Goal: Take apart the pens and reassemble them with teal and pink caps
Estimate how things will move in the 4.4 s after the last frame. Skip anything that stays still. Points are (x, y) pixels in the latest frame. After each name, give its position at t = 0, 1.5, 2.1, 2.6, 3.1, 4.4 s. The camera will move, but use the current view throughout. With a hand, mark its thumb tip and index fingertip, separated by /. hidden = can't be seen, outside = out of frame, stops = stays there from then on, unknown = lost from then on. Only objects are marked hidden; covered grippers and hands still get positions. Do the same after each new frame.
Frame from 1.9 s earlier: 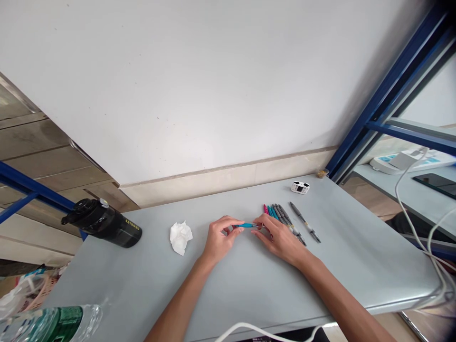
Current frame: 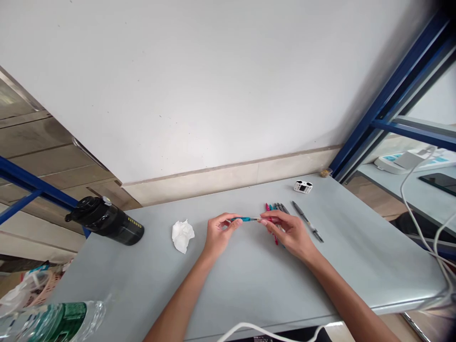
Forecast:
teal pen with pink end: (255, 219) (281, 212) (310, 226) (309, 223) (317, 207) (298, 219)
gray pen: (307, 221) (307, 221) (307, 221) (307, 221) (307, 221) (297, 223)
left hand: (242, 220)/(243, 219) (228, 210)/(230, 214) (230, 211)/(232, 216) (231, 211)/(232, 216) (235, 213)/(237, 220) (237, 216)/(239, 222)
right hand: (262, 222)/(259, 219) (296, 198)/(287, 204) (322, 206)/(327, 217) (324, 198)/(326, 212) (336, 211)/(322, 209) (303, 224)/(295, 217)

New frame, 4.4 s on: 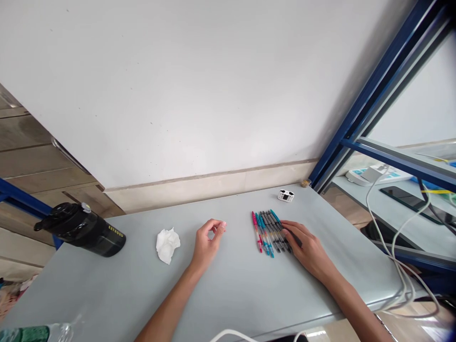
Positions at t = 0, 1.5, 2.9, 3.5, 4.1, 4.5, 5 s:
left hand: (224, 224)/(226, 230) (206, 214)/(196, 234) stops
right hand: (285, 232)/(279, 225) (309, 227)/(329, 248) (307, 227)/(327, 248) (284, 242)/(307, 256) (263, 252)/(281, 261) (269, 252)/(288, 262) (277, 257)/(297, 264)

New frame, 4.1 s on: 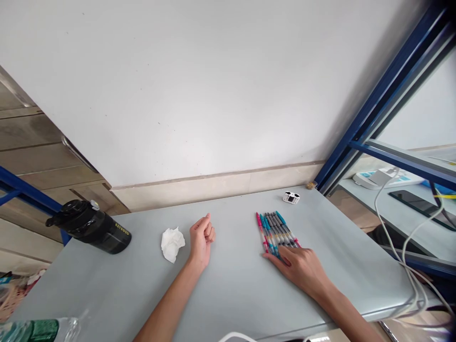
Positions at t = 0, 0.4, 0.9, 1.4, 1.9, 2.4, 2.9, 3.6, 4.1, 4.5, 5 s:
right hand: (268, 254)/(286, 264) (275, 254)/(294, 265) (282, 260)/(303, 267) (281, 258)/(301, 262) (282, 255)/(297, 244) (281, 253)/(296, 246) (281, 253)/(299, 247) (294, 236)/(307, 251) (293, 236)/(307, 252) (290, 237)/(305, 253) (263, 235)/(272, 240)

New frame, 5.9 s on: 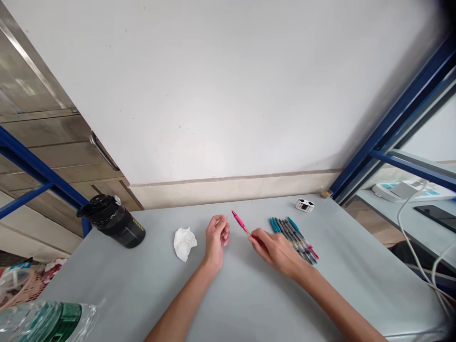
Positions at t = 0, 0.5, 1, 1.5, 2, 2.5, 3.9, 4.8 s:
pink pen: (247, 232) (231, 228) (238, 230) (239, 225) (241, 228) (235, 225) (235, 222) (243, 227)
left hand: (226, 217)/(226, 224) (222, 213)/(226, 209) (229, 217)/(227, 218) (228, 215)/(230, 219) (228, 216)/(229, 222) (221, 213)/(221, 221) (216, 211)/(218, 216) (233, 218)/(236, 220)
right hand: (252, 240)/(253, 243) (235, 232)/(233, 239) (238, 232)/(240, 232) (241, 229)/(239, 232) stops

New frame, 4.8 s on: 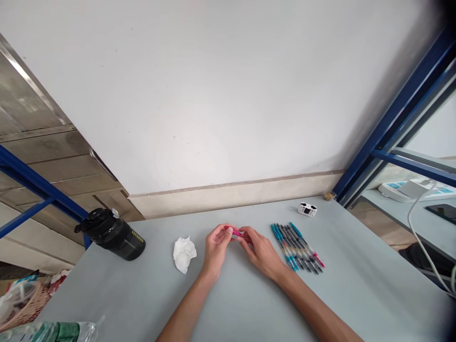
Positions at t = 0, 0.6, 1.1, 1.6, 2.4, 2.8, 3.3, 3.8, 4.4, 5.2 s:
pink pen: (242, 236) (242, 236) (242, 236) (242, 237) (242, 237) (240, 237) (243, 235) (252, 225) (269, 235) (269, 238)
left hand: (232, 227)/(235, 228) (231, 227)/(237, 226) (233, 229)/(234, 227) (233, 229)/(233, 221) (232, 229)/(234, 224) (228, 227)/(230, 222) (229, 227)/(230, 222) (234, 229)/(236, 228) (227, 226)/(231, 236) (229, 227)/(231, 239)
right hand: (241, 238)/(238, 238) (242, 237)/(238, 241) (241, 236)/(240, 240) (241, 237)/(240, 242) (242, 237)/(242, 246) (239, 239)/(239, 239) (242, 231)/(244, 245) (262, 216)/(251, 224) (275, 211)/(275, 229) (274, 216)/(277, 230)

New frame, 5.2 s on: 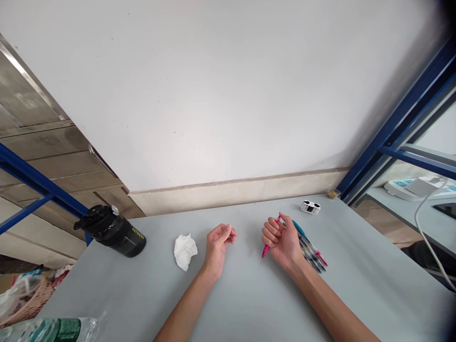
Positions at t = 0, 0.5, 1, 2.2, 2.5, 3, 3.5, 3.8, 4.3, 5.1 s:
pink pen: (271, 237) (258, 233) (226, 230) (221, 233) (219, 228) stops
teal pen: (285, 245) (285, 245) (285, 245) (281, 244) (280, 246) (246, 241) (249, 239) (250, 239) (246, 238) (251, 237)
left hand: (231, 225)/(233, 237) (260, 252)/(256, 245) (216, 218)/(222, 224) (227, 241)/(233, 220) (228, 240)/(231, 223) (241, 236)/(242, 222) (245, 236)/(249, 231) (245, 235)/(248, 233) (243, 234)/(239, 232) (238, 229)/(238, 229)
right hand: (276, 214)/(280, 228) (266, 213)/(261, 223) (237, 241)/(234, 243) (288, 248)/(290, 254) (283, 250)/(284, 250) (251, 246)/(245, 244) (253, 242)/(246, 242) (255, 241)/(247, 242) (253, 242)/(248, 240) (255, 239)/(249, 238)

